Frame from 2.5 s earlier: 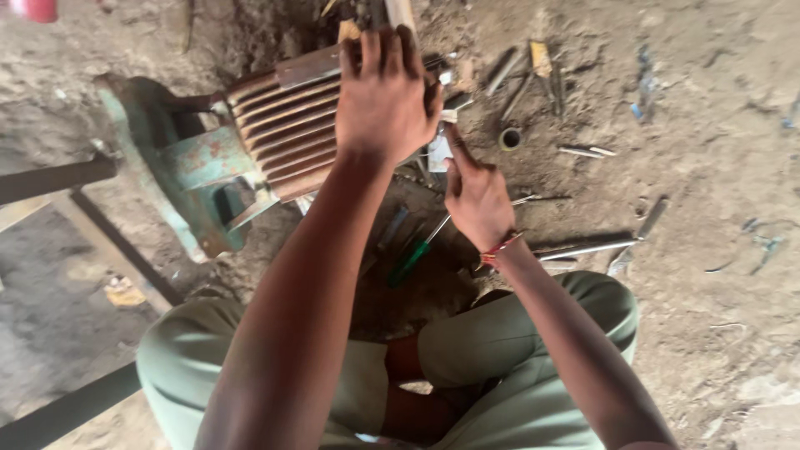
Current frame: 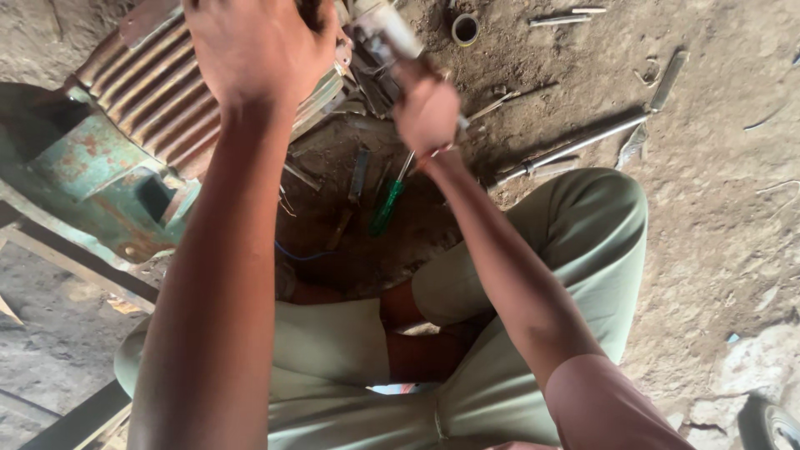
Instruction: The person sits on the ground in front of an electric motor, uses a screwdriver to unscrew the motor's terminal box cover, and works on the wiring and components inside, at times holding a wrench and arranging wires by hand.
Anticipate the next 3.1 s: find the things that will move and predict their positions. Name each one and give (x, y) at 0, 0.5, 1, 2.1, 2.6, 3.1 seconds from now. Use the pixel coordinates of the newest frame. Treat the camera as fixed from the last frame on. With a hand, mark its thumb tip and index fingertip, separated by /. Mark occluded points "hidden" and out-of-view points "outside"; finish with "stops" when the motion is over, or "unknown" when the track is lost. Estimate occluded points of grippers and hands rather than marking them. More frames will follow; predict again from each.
steel ring wrench: (431, 100) (385, 110) (423, 12) (387, 112) stops
right hand: (408, 67)/(396, 22) (374, 75)/(361, 55) outside (362, 62)/outside (378, 109)/(364, 110) (383, 117)/(382, 124)

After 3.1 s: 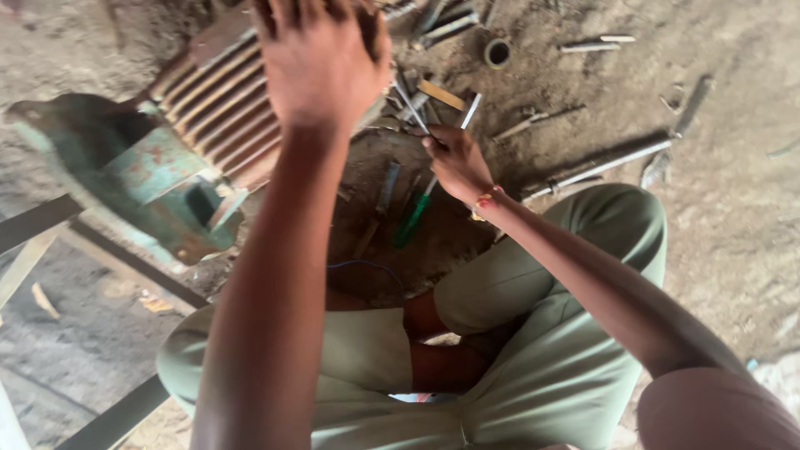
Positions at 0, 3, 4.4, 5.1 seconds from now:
ribbed electric motor with green flange: (219, 119) (224, 120) (260, 123) (281, 194)
steel ring wrench: (425, 127) (455, 147) (548, 109) (524, 343)
left hand: (377, 13)/outside (385, 20)/(343, 20) (429, 5)/outside (413, 274)/(394, 256)
right hand: (423, 136)/(421, 141) (458, 151)/(441, 150) (532, 124)/(533, 99) (518, 319)/(500, 324)

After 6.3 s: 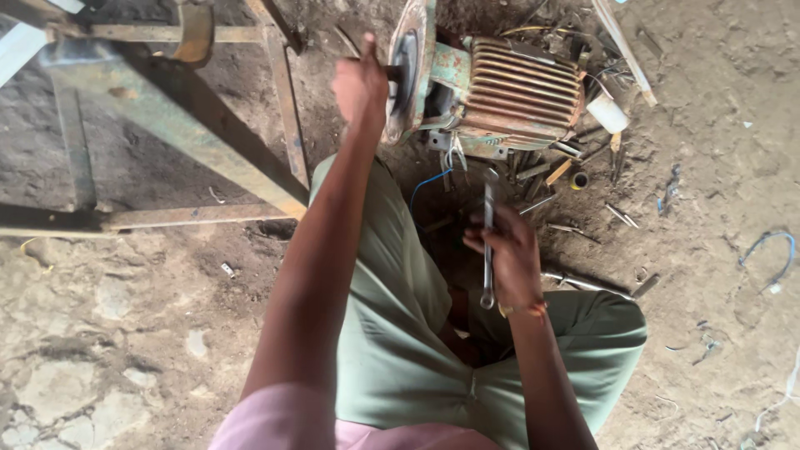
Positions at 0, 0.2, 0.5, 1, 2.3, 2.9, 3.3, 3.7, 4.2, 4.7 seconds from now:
ribbed electric motor with green flange: (498, 91) (499, 84) (499, 84) (498, 78) (514, 63) (518, 68) (510, 63) (502, 67) (500, 70) (512, 76)
steel ring wrench: (489, 240) (482, 202) (468, 175) (448, 135) (467, 127) hidden hidden hidden hidden hidden
left hand: (374, 39)/(377, 70) (444, 116)/(434, 126) (452, 146)/(451, 143) (455, 129)/(447, 91) (477, 123)/(465, 83) (472, 114)/(460, 86) (463, 111)/(452, 94) (460, 106)/(454, 91) (455, 110)/(449, 97) (458, 122)/(449, 100)
right hand: (484, 230)/(485, 207) (479, 207)/(486, 176) (468, 196)/(476, 167) (533, 57)/(540, 35) (558, 22)/(563, 21) (553, 31)/(561, 30) (548, 26)/(555, 23) (541, 37)/(549, 31) (544, 41)/(548, 35) (551, 45)/(557, 34)

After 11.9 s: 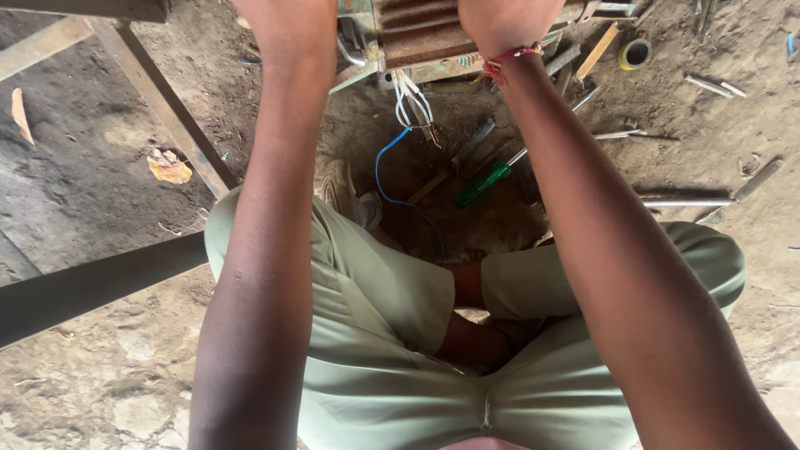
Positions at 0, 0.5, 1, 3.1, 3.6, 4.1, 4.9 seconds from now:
ribbed electric motor with green flange: (412, 22) outside outside outside outside outside (424, 68)
steel ring wrench: hidden hidden outside outside outside (378, 93) (429, 210)

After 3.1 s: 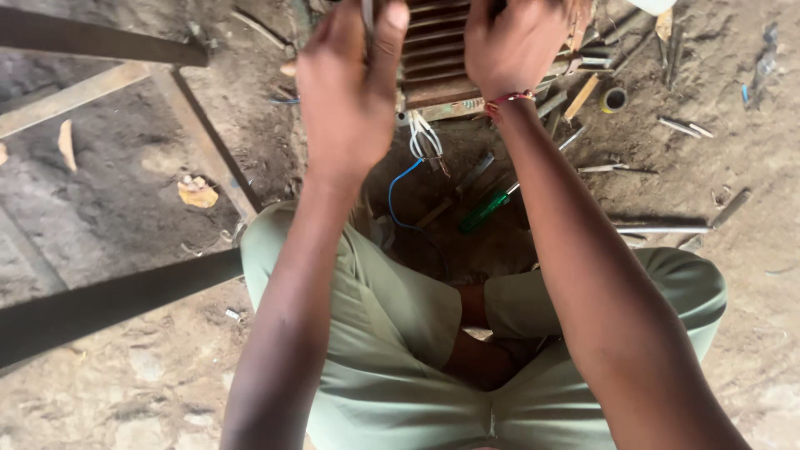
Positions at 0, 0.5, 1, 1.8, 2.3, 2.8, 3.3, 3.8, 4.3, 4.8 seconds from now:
ribbed electric motor with green flange: (425, 48) (434, 49) (442, 50) (453, 101) stops
steel ring wrench: (369, 25) (379, 35) (411, 120) (448, 219) (480, 224) (403, 156) (395, 156) (389, 169) (394, 180) (395, 178)
left hand: (394, 2)/(384, 20) (382, 16)/(373, 14) outside/(364, 28) (510, 270)/(488, 244) (481, 306)/(484, 243) (390, 133)/(374, 95) (390, 152)/(380, 99) (394, 164)/(381, 106) (401, 174)/(383, 112) (397, 174)/(383, 110)

